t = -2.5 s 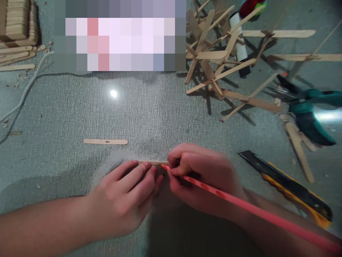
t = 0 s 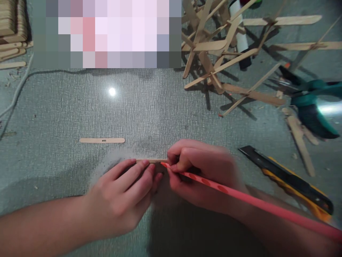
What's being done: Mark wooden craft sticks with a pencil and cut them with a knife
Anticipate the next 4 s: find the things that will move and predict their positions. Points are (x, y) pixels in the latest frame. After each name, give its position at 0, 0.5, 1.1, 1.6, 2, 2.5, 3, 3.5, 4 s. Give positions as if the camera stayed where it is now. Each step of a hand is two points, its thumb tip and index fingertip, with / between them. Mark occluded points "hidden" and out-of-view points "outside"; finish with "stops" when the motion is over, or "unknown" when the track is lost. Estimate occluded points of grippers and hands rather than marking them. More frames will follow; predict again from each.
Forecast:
red pencil: (251, 200) (252, 200) (251, 199) (251, 198) (253, 193) (257, 199) (252, 208) (257, 208) (257, 203)
clear plastic set square: hidden hidden (153, 174) (153, 174) (153, 174) (142, 172) (140, 174) stops
left hand: (151, 187)/(160, 178) (152, 187)/(161, 178) (152, 187)/(161, 179) (152, 188)/(161, 179) (149, 191)/(158, 180) (152, 191)/(160, 182) (152, 190)/(160, 181) (144, 182)/(153, 173) (146, 177)/(156, 163)

